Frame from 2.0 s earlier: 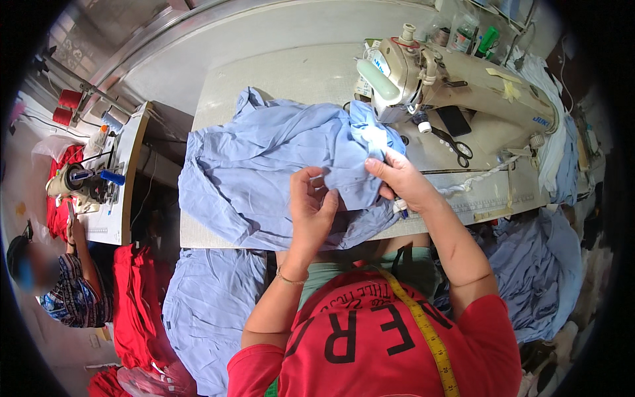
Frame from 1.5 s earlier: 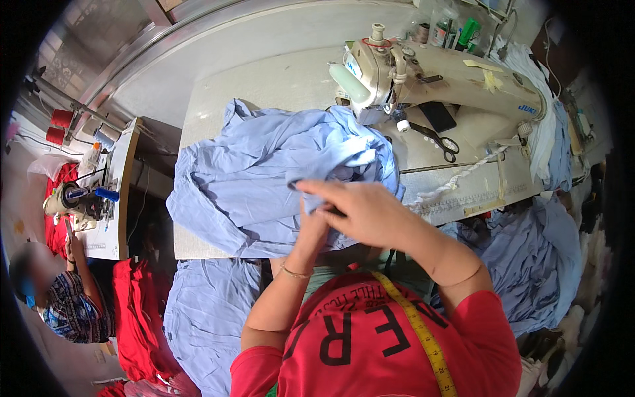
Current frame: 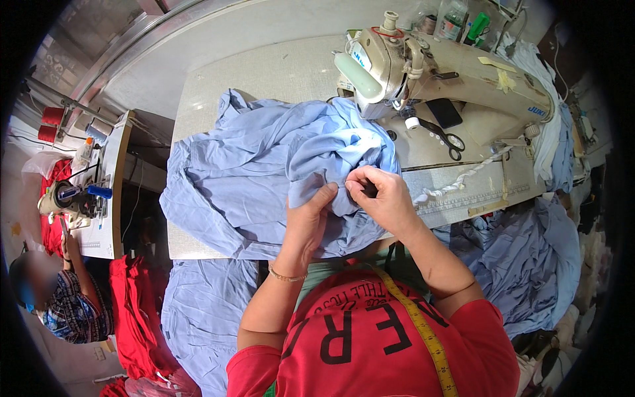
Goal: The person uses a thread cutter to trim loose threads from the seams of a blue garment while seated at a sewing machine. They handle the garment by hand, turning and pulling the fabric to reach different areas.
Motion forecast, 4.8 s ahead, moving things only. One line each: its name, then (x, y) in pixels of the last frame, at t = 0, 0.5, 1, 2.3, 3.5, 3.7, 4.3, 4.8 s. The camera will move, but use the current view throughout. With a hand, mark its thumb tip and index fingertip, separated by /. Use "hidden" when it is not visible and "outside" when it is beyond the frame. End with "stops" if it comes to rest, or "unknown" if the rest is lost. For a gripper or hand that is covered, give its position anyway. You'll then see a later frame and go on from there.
thread snips with black blades and blue handle: (367, 188) (362, 184) (419, 164) (441, 168) (351, 192) (360, 190) (354, 194) (385, 184)
left hand: (333, 184)/(322, 166) (339, 189)/(326, 173) (333, 186)/(320, 162) (318, 208)/(315, 184) (328, 192)/(315, 178) (319, 191)/(310, 176) (324, 191)/(312, 177) (319, 191)/(308, 176)
right hand: (350, 186)/(352, 180) (350, 181)/(355, 183) (422, 159)/(420, 147) (437, 167)/(441, 154) (337, 190)/(342, 187) (341, 187)/(345, 187) (338, 193)/(344, 189) (370, 179)/(372, 178)

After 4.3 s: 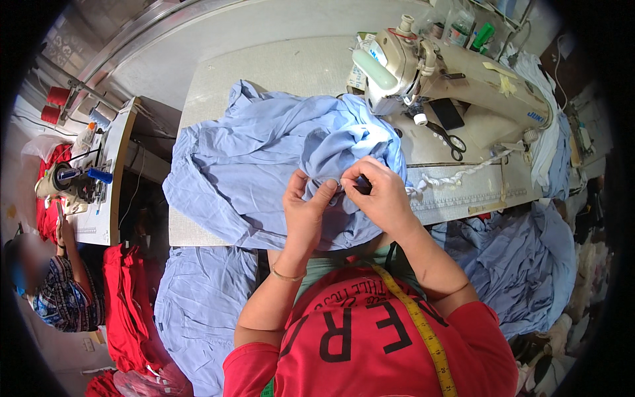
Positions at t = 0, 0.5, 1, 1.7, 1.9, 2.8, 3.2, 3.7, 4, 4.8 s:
thread snips with black blades and blue handle: (362, 185) (392, 177) (445, 160) (369, 196) (361, 201) (358, 218) (366, 202) (367, 193) (363, 195) (362, 199)
left hand: (332, 181)/(321, 167) (327, 180)/(317, 166) (331, 185)/(318, 163) (342, 187)/(314, 158) (342, 190)/(312, 162) (335, 188)/(316, 162) stops
right hand: (347, 183)/(352, 180) (377, 172)/(379, 171) (430, 157)/(435, 151) (351, 190)/(356, 185) (349, 194)/(357, 193) (346, 213)/(349, 207) (349, 203)/(353, 195) (349, 190)/(353, 185) (351, 188)/(356, 184) (350, 193)/(353, 189)

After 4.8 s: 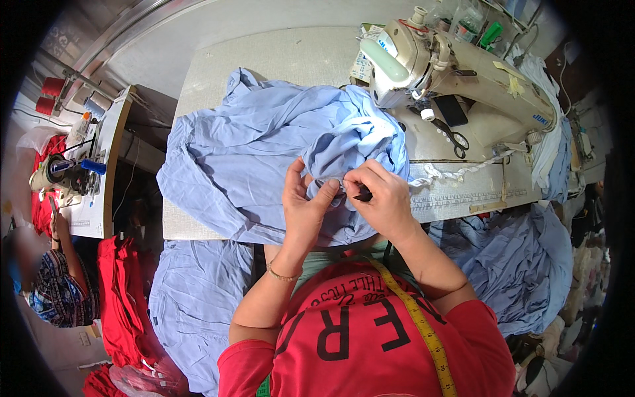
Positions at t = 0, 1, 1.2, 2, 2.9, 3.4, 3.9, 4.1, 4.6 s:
thread snips with black blades and blue handle: (364, 194) (354, 197) (368, 188) (364, 180) (364, 182) (356, 188) (361, 187) (360, 188) (367, 194)
left hand: (336, 182)/(309, 155) (336, 183)/(310, 157) (333, 182)/(310, 156) (334, 181)/(317, 156) (335, 183)/(322, 157) (336, 182)/(322, 158) (334, 182)/(318, 158) stops

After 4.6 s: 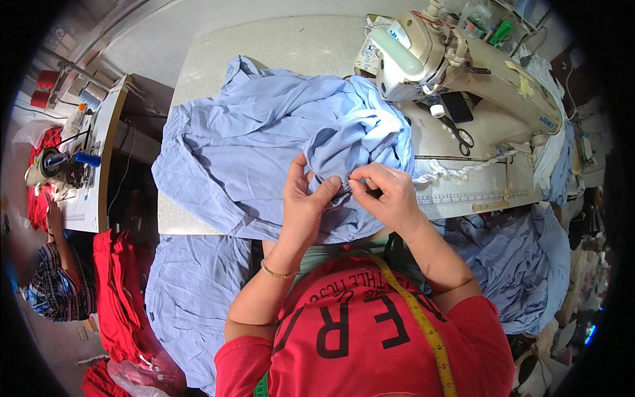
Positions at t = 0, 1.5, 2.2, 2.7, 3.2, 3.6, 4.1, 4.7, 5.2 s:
thread snips with black blades and blue handle: (372, 191) (363, 187) (373, 185) (382, 185) (392, 184) (372, 183) (371, 182) (377, 181) (370, 181)
right hand: (353, 186)/(358, 180) (350, 184)/(357, 181) (354, 184)/(357, 180) (368, 177)/(372, 173) (379, 191)/(379, 167) (363, 194)/(373, 179) (362, 192)/(373, 181) (356, 192)/(361, 179) (354, 184)/(361, 177)

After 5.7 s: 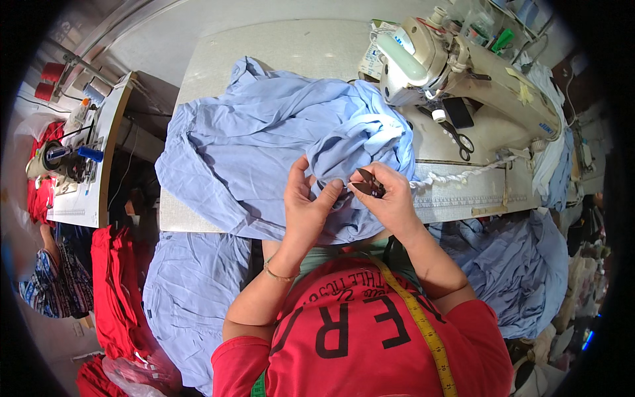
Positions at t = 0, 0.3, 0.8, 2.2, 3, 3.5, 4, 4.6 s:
light blue garment: (283, 153) (280, 154) (278, 155) (280, 155) (280, 156) (283, 154) (293, 154) (296, 154)
thread snips with black blades and blue handle: (371, 185) (374, 178) (368, 180) hidden (368, 183) (375, 183) (390, 164) (394, 162)
left hand: (340, 182)/(320, 154) (327, 184)/(329, 166) (320, 174)/(326, 186) (328, 174)/(333, 190) (330, 176)/(334, 195) (349, 188)/(348, 175) (353, 186)/(349, 179) (354, 177)/(352, 170)

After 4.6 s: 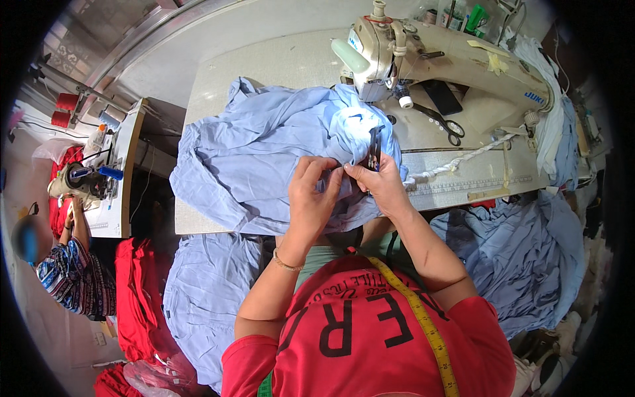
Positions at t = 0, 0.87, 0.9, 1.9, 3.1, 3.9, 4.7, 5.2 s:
light blue garment: (283, 157) (283, 155) (283, 155) (298, 154) (294, 156) stops
thread snips with black blades and blue handle: (374, 154) (381, 150) (382, 157) (416, 161) (410, 165) (411, 170) stops
left hand: (338, 173)/(334, 166) (379, 250)/(376, 247) (381, 253)/(377, 249) (373, 178)/(373, 175) (372, 192)/(365, 193) (369, 179)/(366, 179) (368, 180)/(367, 182) (363, 177)/(363, 184)
right hand: (348, 168)/(350, 165) (358, 160)/(361, 159) (362, 159)/(361, 156) (389, 169)/(385, 154) (384, 168)/(381, 153) (380, 174)/(380, 161) (381, 175)/(381, 162) (377, 178)/(379, 170)

